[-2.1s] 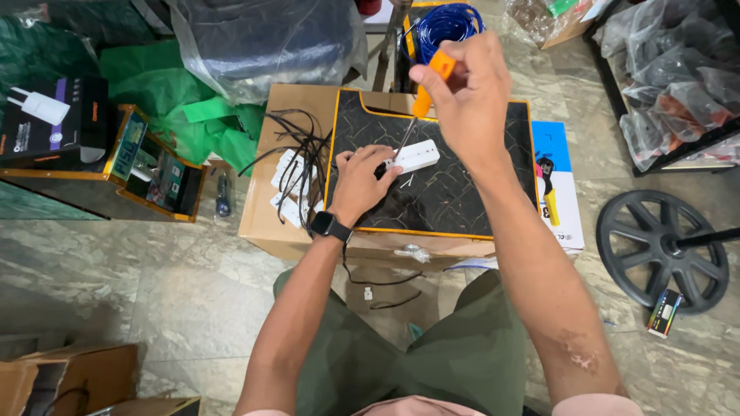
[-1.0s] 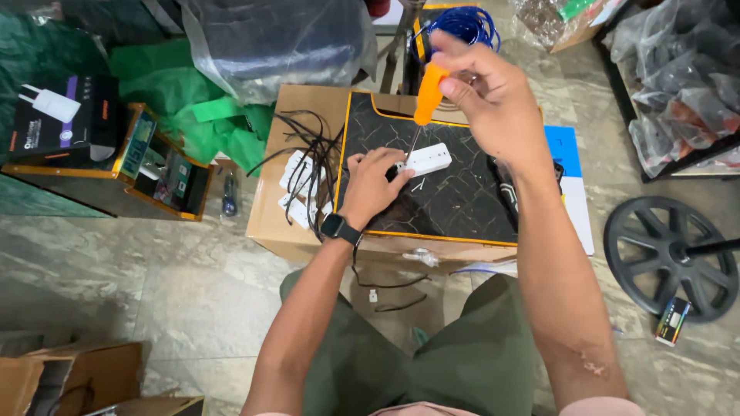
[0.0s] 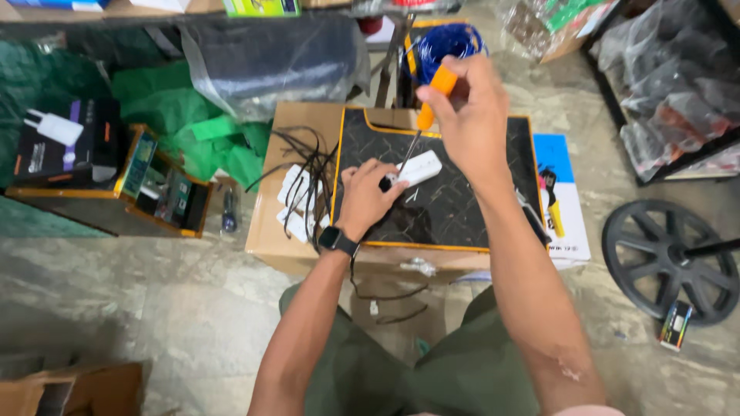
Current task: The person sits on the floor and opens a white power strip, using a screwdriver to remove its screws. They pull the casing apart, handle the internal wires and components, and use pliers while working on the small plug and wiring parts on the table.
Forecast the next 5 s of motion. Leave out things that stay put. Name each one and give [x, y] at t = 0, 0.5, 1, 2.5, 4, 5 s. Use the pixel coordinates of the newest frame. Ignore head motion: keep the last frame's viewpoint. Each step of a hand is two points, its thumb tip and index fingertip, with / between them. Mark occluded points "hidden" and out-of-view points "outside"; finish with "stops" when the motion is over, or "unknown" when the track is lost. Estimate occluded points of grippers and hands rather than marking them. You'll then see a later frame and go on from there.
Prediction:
orange-handled screwdriver: [428, 114] [420, 112] [417, 120] [458, 183] stops
white power strip: [419, 169] [418, 169] [419, 174] [328, 127] [258, 138] [208, 174]
black power strip cord: [364, 296] [364, 296] [364, 296] [422, 246] [378, 211] [349, 196]
left hand: [405, 186]/[397, 172] [405, 185]/[395, 170] [404, 187]/[394, 169] [330, 133]/[353, 132] [296, 147]/[294, 153] [234, 159]/[243, 160]
right hand: [427, 90]/[444, 69] [419, 94]/[429, 63] [404, 102]/[422, 68] [395, 192]/[393, 197] [436, 187]/[438, 196] [438, 205]/[439, 209]

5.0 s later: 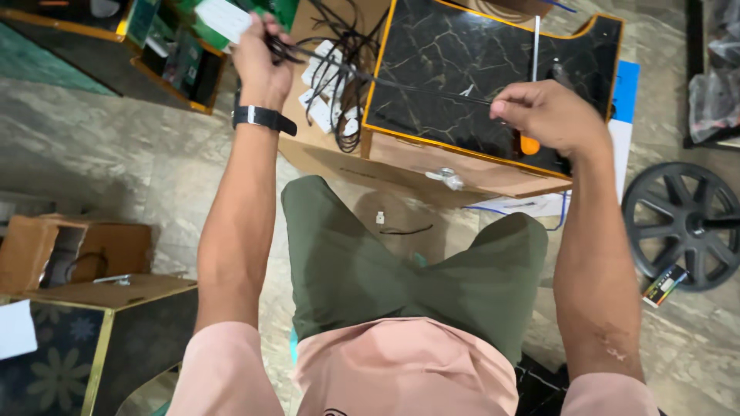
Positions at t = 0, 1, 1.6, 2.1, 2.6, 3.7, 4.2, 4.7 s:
white power strip: [225, 20] outside [429, 10] [429, 17] stops
black power strip cord: [387, 83] [425, 62] [448, 81] [445, 75] [426, 74] [427, 93] [411, 79] [413, 81]
left hand: [257, 10]/[268, 14] [411, 32]/[416, 21] [443, 33]/[428, 37] [451, 57]/[453, 58] [416, 63]/[411, 77] [423, 75]/[416, 71] [424, 81]/[418, 77] [425, 84]/[419, 80]
right hand: [492, 110]/[490, 117] [494, 64]/[483, 18] [491, 45]/[472, 67] [448, 75]/[447, 85] [428, 84]/[432, 104] [361, 204]/[363, 206] [375, 218]/[376, 198] [383, 225]/[382, 212]

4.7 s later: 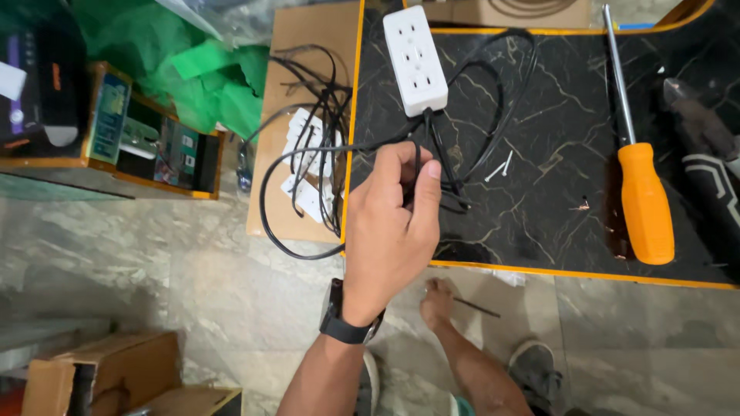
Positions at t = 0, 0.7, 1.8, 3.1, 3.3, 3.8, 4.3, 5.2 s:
black power strip cord: [419, 144] [424, 139] [433, 131] [434, 131] [449, 132] [446, 127] [466, 131] [436, 122]
black and grey pliers: [705, 156] [705, 156] [705, 156] [705, 156] [705, 156] [705, 156] [670, 117] [534, 150]
left hand: [433, 164]/[422, 157] [433, 154]/[425, 147] [425, 136]/[416, 132] [441, 148]/[436, 140] [450, 146]/[443, 137] [453, 134]/[436, 131] [470, 144]/[465, 132] [480, 157]/[476, 142]
right hand: [428, 290]/[424, 274] [409, 285]/[408, 273] [532, 176]/[530, 160] [493, 173]/[483, 115] [478, 158]/[479, 141] [554, 132]/[584, 97] [647, 163]/[693, 127] [519, 207]/[500, 170]

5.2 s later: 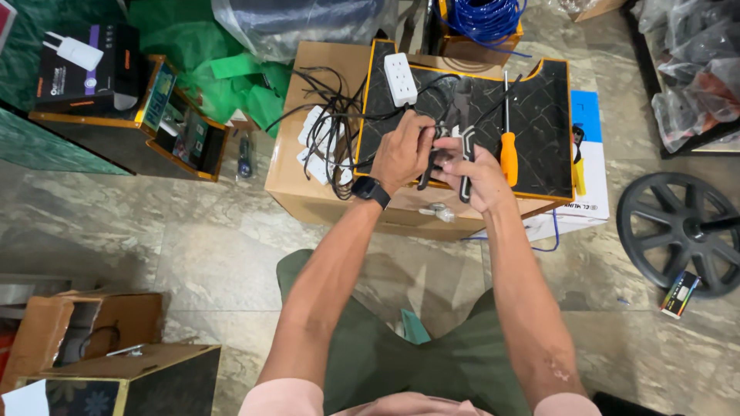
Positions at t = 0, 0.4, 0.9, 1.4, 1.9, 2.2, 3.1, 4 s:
black and grey pliers: [456, 129] [444, 144] [442, 145] [440, 147] [439, 147] [443, 142] [480, 124] [453, 131]
left hand: [431, 131]/[429, 123] [425, 128]/[422, 124] [426, 131]/[423, 130] [428, 136]/[428, 132] [427, 137]/[429, 133] [431, 137]/[430, 128] [445, 137]/[416, 136] [431, 127]/[431, 120]
right hand: [449, 165]/[441, 146] [446, 174]/[442, 136] [442, 171]/[441, 127] [442, 171]/[434, 139] [439, 174]/[432, 138] [443, 168]/[437, 132] [477, 155]/[473, 135] [458, 165]/[466, 116]

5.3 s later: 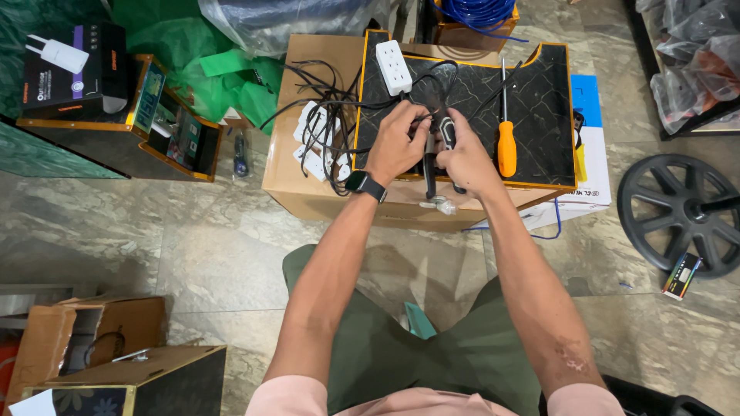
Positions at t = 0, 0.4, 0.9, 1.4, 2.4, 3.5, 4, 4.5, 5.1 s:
orange-handled screwdriver: [505, 121] [505, 121] [505, 121] [505, 121] [505, 121] [614, 80] [606, 99] [550, 92] [531, 83]
black and grey pliers: [441, 129] [446, 125] [456, 132] [477, 116] [526, 104] [584, 143] stops
small white plug: [458, 129] [458, 129] [458, 129] [458, 129] [458, 129] [467, 141] stops
left hand: [427, 122]/[426, 115] [434, 135]/[423, 120] [440, 139]/[419, 136] [444, 131]/[415, 135] [432, 118]/[423, 128] [458, 152]/[468, 134] stops
right hand: [439, 159]/[444, 109] [444, 146]/[451, 102] [456, 167]/[451, 138] [467, 144]/[470, 125] [512, 126]/[521, 116] [586, 94]/[616, 71] [548, 85]/[611, 36] [507, 85]/[544, 29] [513, 41]/[521, 27]

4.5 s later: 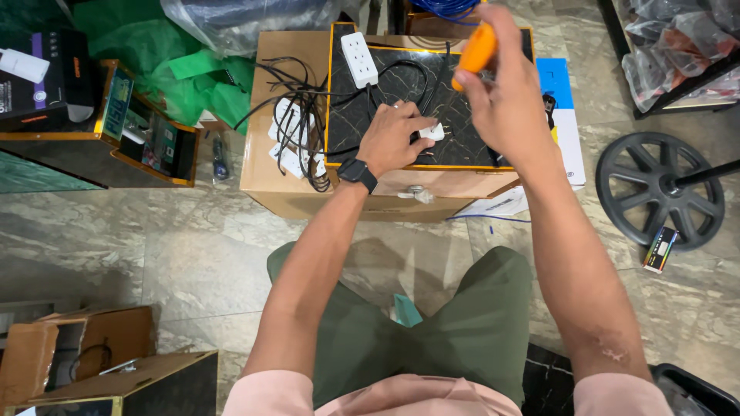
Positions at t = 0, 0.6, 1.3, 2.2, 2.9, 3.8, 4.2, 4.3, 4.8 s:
orange-handled screwdriver: [465, 72] [453, 64] [447, 67] [465, 68] [461, 60] [501, 47] [488, 47] [468, 70] [464, 92]
left hand: [430, 145]/[434, 126] [429, 145]/[434, 128] [429, 144]/[433, 127] [430, 143]/[432, 127] [434, 143]/[431, 126] [432, 130]/[429, 120] [426, 123]/[427, 119] [426, 123]/[428, 117] [414, 133]/[427, 114]
right hand: [462, 70]/[489, 12] [462, 26]/[469, 11] [436, 99]/[439, 86] [437, 102]/[443, 89] [441, 103]/[441, 84] [461, 87]/[465, 71] [483, 92]/[486, 79] [477, 105]/[481, 93] [463, 131]/[469, 115]

